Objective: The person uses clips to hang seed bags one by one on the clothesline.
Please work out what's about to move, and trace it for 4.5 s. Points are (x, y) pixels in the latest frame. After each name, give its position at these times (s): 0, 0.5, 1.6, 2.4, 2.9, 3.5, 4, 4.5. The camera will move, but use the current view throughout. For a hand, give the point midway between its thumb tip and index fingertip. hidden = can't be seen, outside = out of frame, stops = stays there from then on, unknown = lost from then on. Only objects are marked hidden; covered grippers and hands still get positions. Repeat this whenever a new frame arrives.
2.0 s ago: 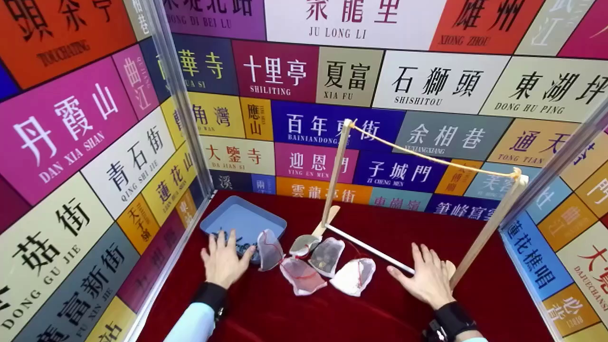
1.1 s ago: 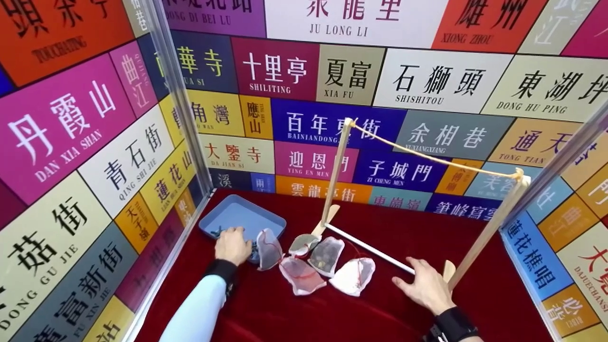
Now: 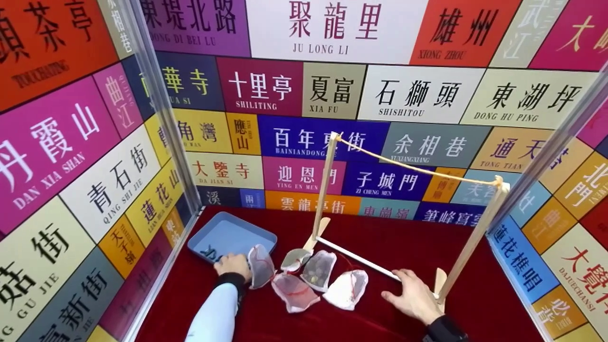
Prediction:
translucent mesh seed bag: (260, 267) (260, 267) (260, 267) (260, 267) (260, 267) (260, 267) (263, 273) (282, 259)
dark teal plastic clip: hidden hidden (276, 231) (326, 260) (326, 266) (351, 276) (357, 281) (374, 264)
left hand: (252, 261) (249, 259) (284, 231) (336, 263) (334, 271) (278, 240) (265, 250) (287, 233)
right hand: (393, 278) (393, 278) (367, 273) (342, 256) (338, 264) (363, 276) (371, 280) (390, 266)

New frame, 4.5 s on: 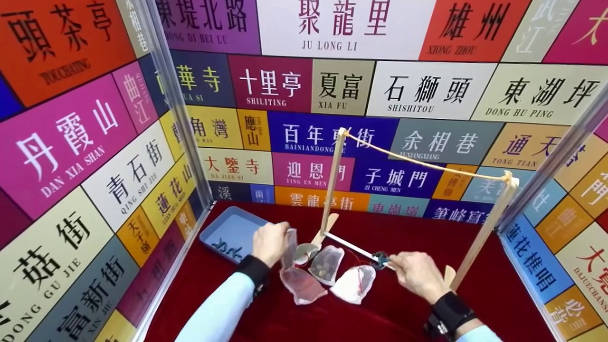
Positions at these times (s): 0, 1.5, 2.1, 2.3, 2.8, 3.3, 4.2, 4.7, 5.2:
translucent mesh seed bag: (289, 249) (428, 199) stops
dark teal plastic clip: (381, 259) (452, 184) (438, 182) (436, 181) (434, 186) (432, 190) stops
left hand: (295, 227) (431, 180) (441, 174) (441, 173) (432, 176) (369, 191) (255, 253) stops
right hand: (397, 261) (473, 179) (455, 174) (450, 174) (443, 172) (417, 206) (397, 255) (391, 265) (387, 276)

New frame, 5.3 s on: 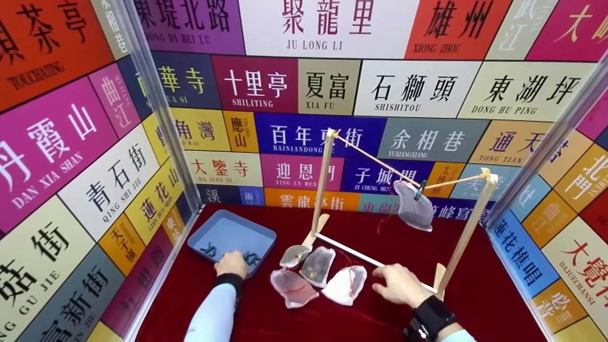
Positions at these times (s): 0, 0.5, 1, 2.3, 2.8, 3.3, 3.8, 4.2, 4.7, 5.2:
pinkish mesh seed bag: (294, 288) (294, 288) (294, 288) (297, 291) (298, 294) (308, 263) (331, 195) (344, 179) (351, 177) (345, 180)
dark teal plastic clip: hidden (233, 244) (255, 250) (338, 278) (342, 280) (347, 235) (368, 175) (371, 153) (358, 159) (352, 162)
left hand: (248, 256) (241, 239) (262, 239) (291, 264) (293, 269) (320, 234) (339, 172) (349, 155) (354, 149) (352, 150)
right hand: (378, 277) (378, 279) (367, 273) (355, 280) (361, 280) (369, 237) (395, 179) (393, 155) (377, 156) (367, 164)

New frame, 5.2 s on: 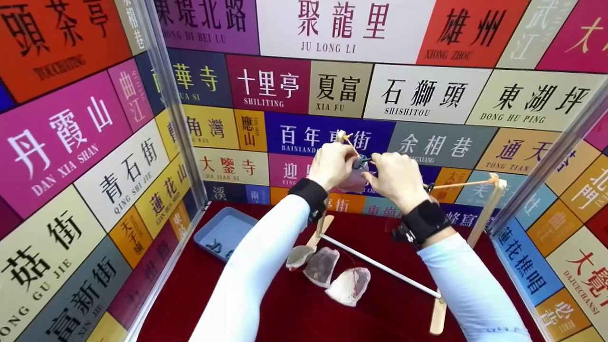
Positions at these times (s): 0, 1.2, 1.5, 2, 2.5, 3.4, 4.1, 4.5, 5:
dark teal plastic clip: (230, 255) hidden hidden hidden hidden (302, 238) (332, 257) (348, 263) (359, 267)
left hand: (362, 152) (263, 192) (248, 225) (252, 254) (251, 253) (307, 239) (332, 250) (309, 254) (304, 243)
right hand: (376, 166) (375, 236) (378, 250) (378, 262) (377, 266) (357, 261) (348, 256) (366, 266) (376, 267)

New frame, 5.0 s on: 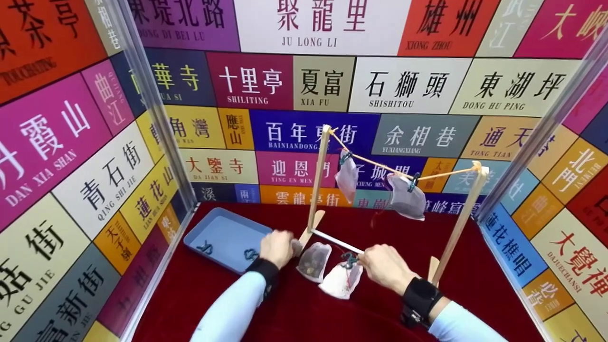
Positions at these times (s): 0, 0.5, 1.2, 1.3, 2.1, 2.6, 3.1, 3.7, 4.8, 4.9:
greenish mesh seed bag: (295, 247) (324, 227) (358, 204) (357, 203) (363, 194) stops
dark teal plastic clip: (350, 260) (357, 199) (376, 171) (378, 172) (376, 176) (375, 176) stops
left hand: (296, 239) (331, 211) (363, 182) (363, 179) (373, 164) (370, 167) (309, 169) (229, 227) (231, 251) (234, 252)
right hand: (367, 259) (379, 199) (395, 164) (395, 166) (389, 171) (381, 177) (389, 208) (386, 235) (382, 257) (383, 257)

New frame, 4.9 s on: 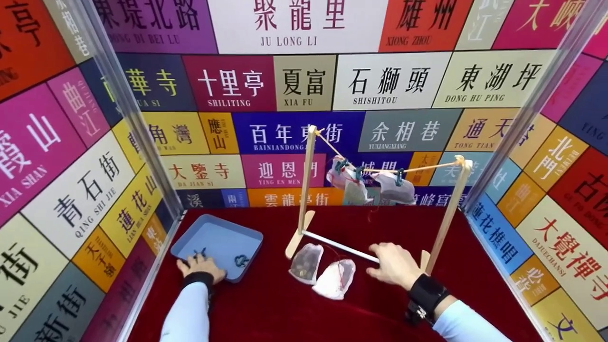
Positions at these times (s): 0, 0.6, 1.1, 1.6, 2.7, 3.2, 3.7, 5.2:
mesh bag of brown seeds: (306, 263) (306, 263) (306, 263) (306, 263) (306, 263) (306, 263) (309, 261) (350, 228)
dark teal plastic clip: (199, 254) hidden hidden (234, 248) (318, 248) (331, 252) (345, 263) (370, 169)
left hand: (224, 259) (232, 260) (232, 255) (241, 246) (325, 237) (307, 247) (311, 262) (360, 218)
right hand: (375, 255) (374, 257) (374, 259) (373, 259) (329, 246) (347, 251) (364, 260) (398, 172)

